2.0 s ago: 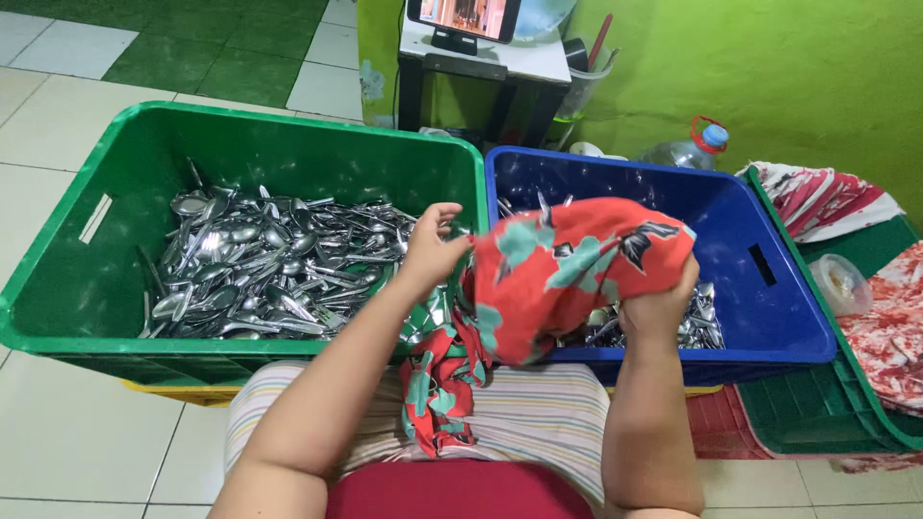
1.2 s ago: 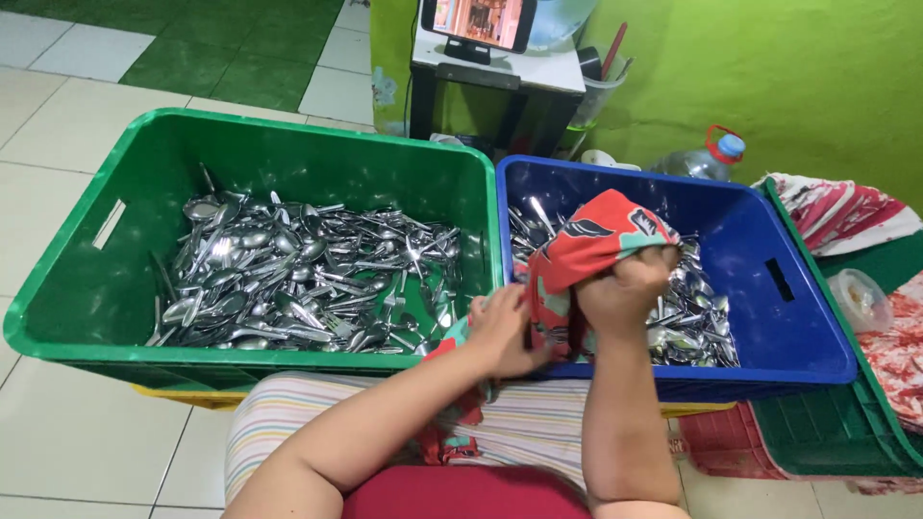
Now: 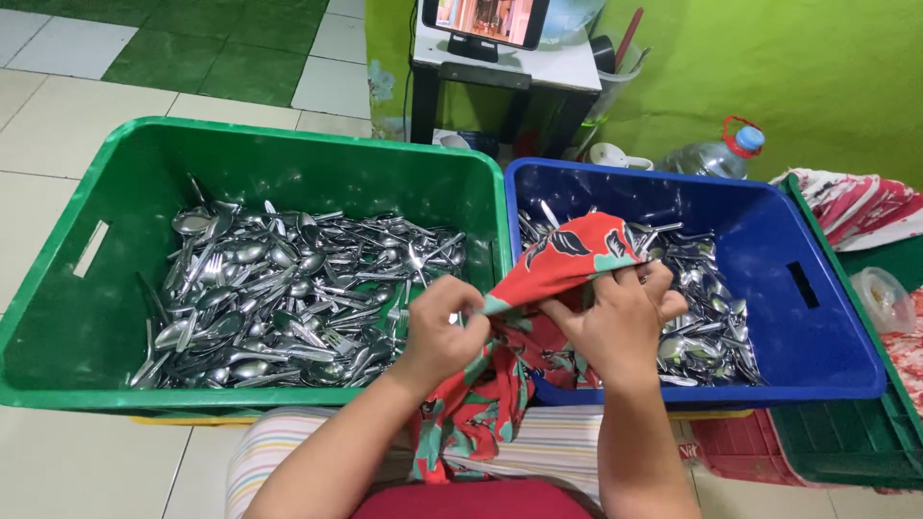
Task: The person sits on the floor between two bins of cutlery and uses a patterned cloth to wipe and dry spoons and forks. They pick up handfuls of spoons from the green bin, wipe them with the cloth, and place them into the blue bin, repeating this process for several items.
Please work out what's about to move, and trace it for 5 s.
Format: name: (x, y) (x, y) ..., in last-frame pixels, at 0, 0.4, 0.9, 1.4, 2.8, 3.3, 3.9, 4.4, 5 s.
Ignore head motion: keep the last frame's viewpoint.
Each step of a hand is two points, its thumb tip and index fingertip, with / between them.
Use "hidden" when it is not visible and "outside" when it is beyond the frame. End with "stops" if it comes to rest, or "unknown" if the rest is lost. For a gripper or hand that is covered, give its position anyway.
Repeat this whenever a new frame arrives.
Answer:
red floral cloth: (522, 300) (569, 294) (490, 364) (532, 327) (511, 333) stops
bunch of metal spoons: hidden hidden hidden hidden hidden hidden hidden (372, 308) (394, 310)
left hand: (474, 314)/(485, 309) (547, 367)/(538, 334) (453, 299)/(504, 281) (518, 340)/(521, 300) (352, 314)/(355, 309) (345, 320)/(348, 309) (346, 320)/(343, 318) (369, 304)/(363, 305) (389, 297)/(386, 306)
right hand: (552, 302)/(589, 278) (586, 308)/(589, 296) (487, 407)/(480, 376) (546, 280)/(553, 245) (504, 260)/(511, 230) (497, 264)/(506, 232) stops

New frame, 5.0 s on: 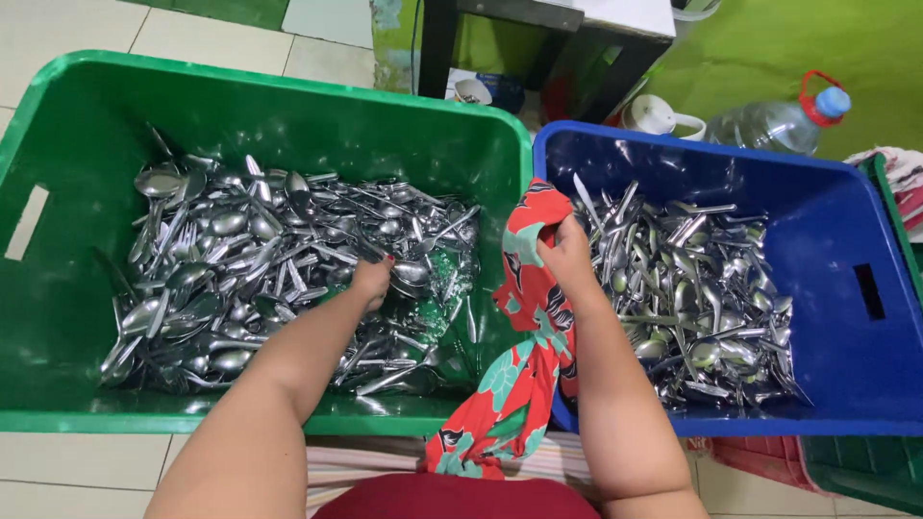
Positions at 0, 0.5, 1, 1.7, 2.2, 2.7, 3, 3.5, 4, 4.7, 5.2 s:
bunch of metal spoons: (401, 274) (407, 283) (420, 278) (424, 310) (408, 258) (370, 241) (386, 246) (410, 271) (405, 269) (414, 277) (412, 280)
left hand: (397, 261)/(393, 268) (396, 277)/(377, 288) (415, 306)/(438, 283) (423, 318)/(433, 305) (441, 257)/(421, 240) (388, 229)/(375, 217) (391, 254)/(386, 228) (403, 275)/(416, 266) (399, 271)/(413, 254) (410, 289)/(400, 266) (412, 287)/(409, 269)

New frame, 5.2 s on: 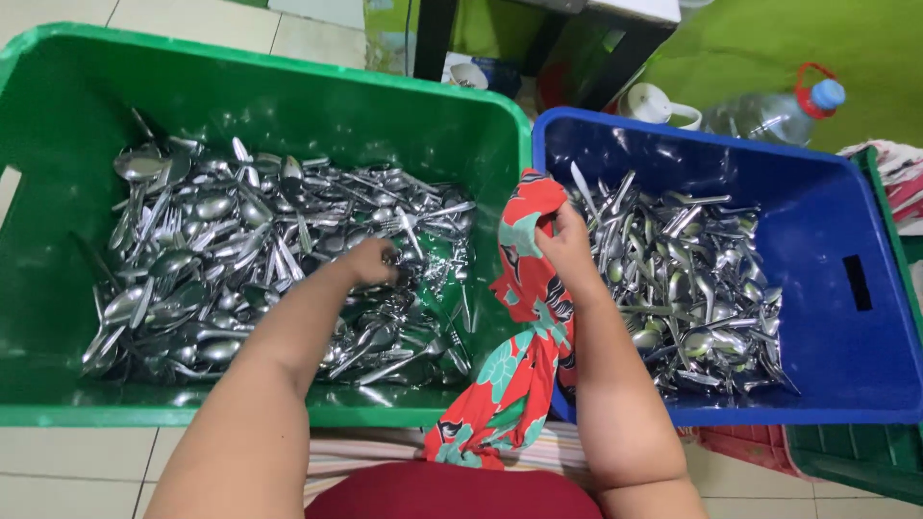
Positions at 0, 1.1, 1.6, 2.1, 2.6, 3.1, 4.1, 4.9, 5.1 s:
bunch of metal spoons: (397, 268) (410, 297) (422, 285) (377, 244) (382, 266) (411, 251) (370, 219) (400, 299) (402, 276)
left hand: (396, 275)/(393, 256) (404, 314)/(405, 287) (399, 296)/(430, 274) (379, 261)/(370, 230) (377, 277)/(385, 247) (426, 226)/(410, 232) (397, 190)/(387, 190) (391, 308)/(387, 300) (389, 289)/(401, 277)

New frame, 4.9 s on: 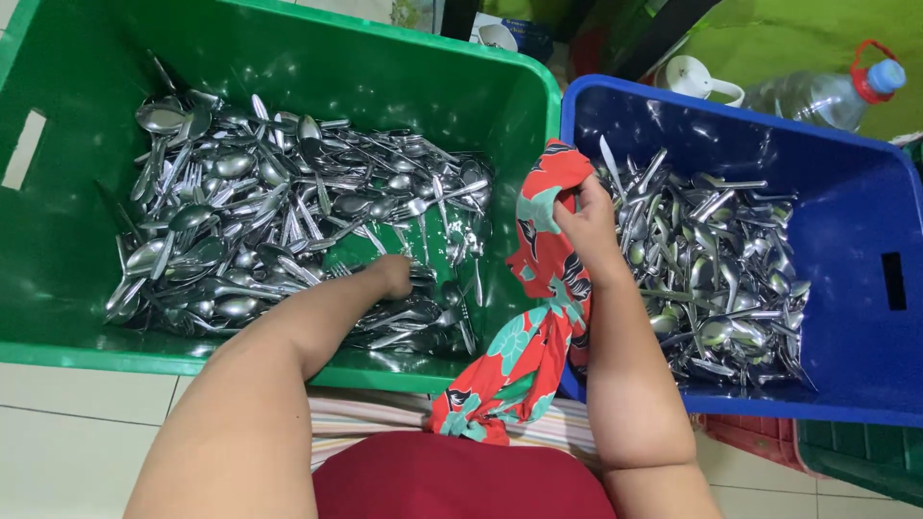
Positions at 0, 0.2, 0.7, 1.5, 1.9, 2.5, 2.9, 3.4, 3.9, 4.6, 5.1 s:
red floral cloth: (548, 288) (548, 290) (548, 290) (551, 292) (547, 290) (548, 290) (550, 289) (549, 289) (550, 290) (555, 280) (575, 280)
bunch of metal spoons: (418, 277) (422, 255) (370, 180) (413, 209) (443, 262) (446, 268) (451, 264) (415, 303) (414, 300) (432, 175) (417, 198)
left hand: (409, 285)/(405, 277) (408, 266)/(421, 255) (383, 147)/(370, 146) (416, 226)/(418, 216) (434, 272)/(429, 254) (441, 294)/(434, 268) (438, 279)/(447, 264) (395, 324)/(433, 281) (384, 314)/(434, 278) (478, 178)/(452, 153) (470, 201)/(434, 186)
right hand: (550, 200)/(551, 169) (550, 201)/(550, 165) (552, 200)/(550, 167) (541, 205)/(548, 175) (540, 203)/(546, 174) (541, 197)/(546, 171) (542, 198)/(545, 171) (547, 201)/(549, 171) (546, 201)/(548, 171) (583, 206)/(592, 171) (605, 212)/(597, 205)

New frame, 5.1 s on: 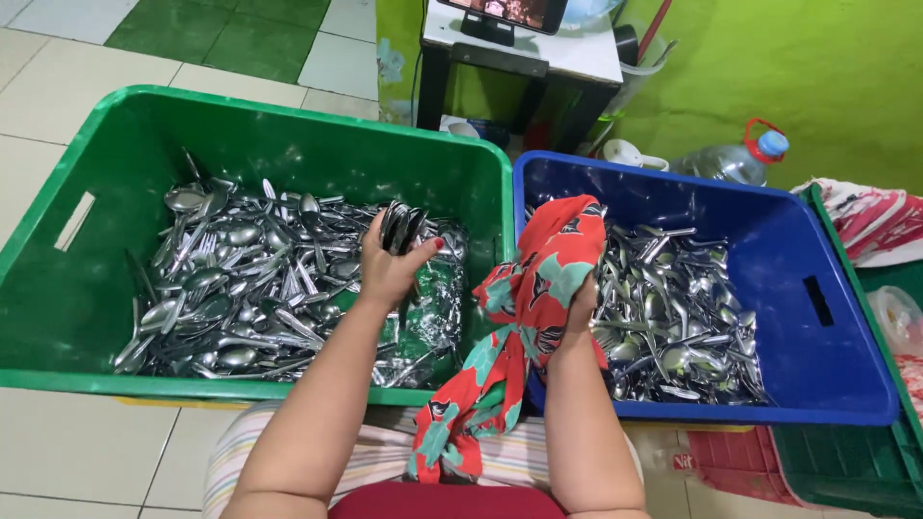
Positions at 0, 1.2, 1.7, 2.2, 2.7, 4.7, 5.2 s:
red floral cloth: (537, 306) (577, 285) (565, 305) (565, 296) (587, 285) (579, 299) (531, 298)
bunch of metal spoons: (402, 242) (416, 239) (417, 238) (417, 238) (420, 236) (430, 240) (433, 248)
left hand: (444, 242)/(415, 233) (447, 241)/(428, 224) (451, 241)/(429, 221) (453, 241)/(429, 218) (453, 241)/(434, 222) (460, 243)/(442, 232) (467, 256)/(449, 232)
right hand: (553, 248)/(545, 243) (651, 246)/(628, 225) (616, 252)/(610, 234) (617, 267)/(632, 201) (585, 256)/(610, 245) (607, 308)/(611, 283) (513, 291)/(537, 260)

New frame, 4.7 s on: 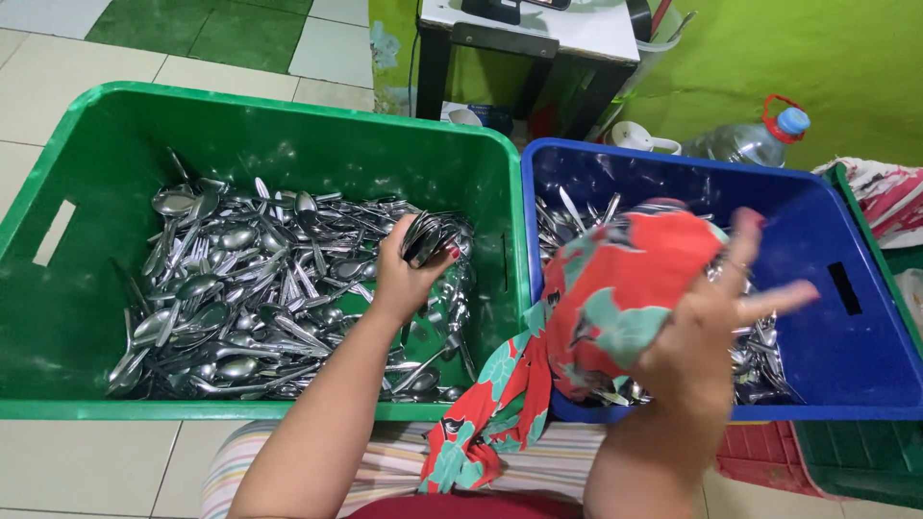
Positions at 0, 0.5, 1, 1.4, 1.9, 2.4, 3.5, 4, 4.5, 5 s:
red floral cloth: (591, 310) (538, 304) (512, 332) (513, 332) (518, 330) (557, 290) (546, 314) (562, 295) (523, 324) (526, 318)
bunch of metal spoons: (427, 248) (431, 257) (469, 288) (458, 309) (466, 312) (451, 252) (481, 270) (465, 253) (471, 272) (469, 267)
left hand: (460, 250)/(440, 238) (468, 263)/(447, 238) (482, 311)/(461, 262) (489, 343)/(484, 246) (487, 326)/(488, 321) (460, 253)/(466, 268) (507, 278)/(496, 297) (488, 269)/(491, 271) (505, 286)/(499, 292) (500, 280)/(500, 284)
right hand: (624, 321)/(626, 290) (519, 298)/(543, 263) (473, 296)/(479, 283) (486, 287)/(492, 266) (494, 286)/(501, 244) (558, 197)/(547, 210) (555, 250)/(557, 250) (519, 261)/(531, 221) (510, 270)/(518, 231) (503, 257)/(517, 252)

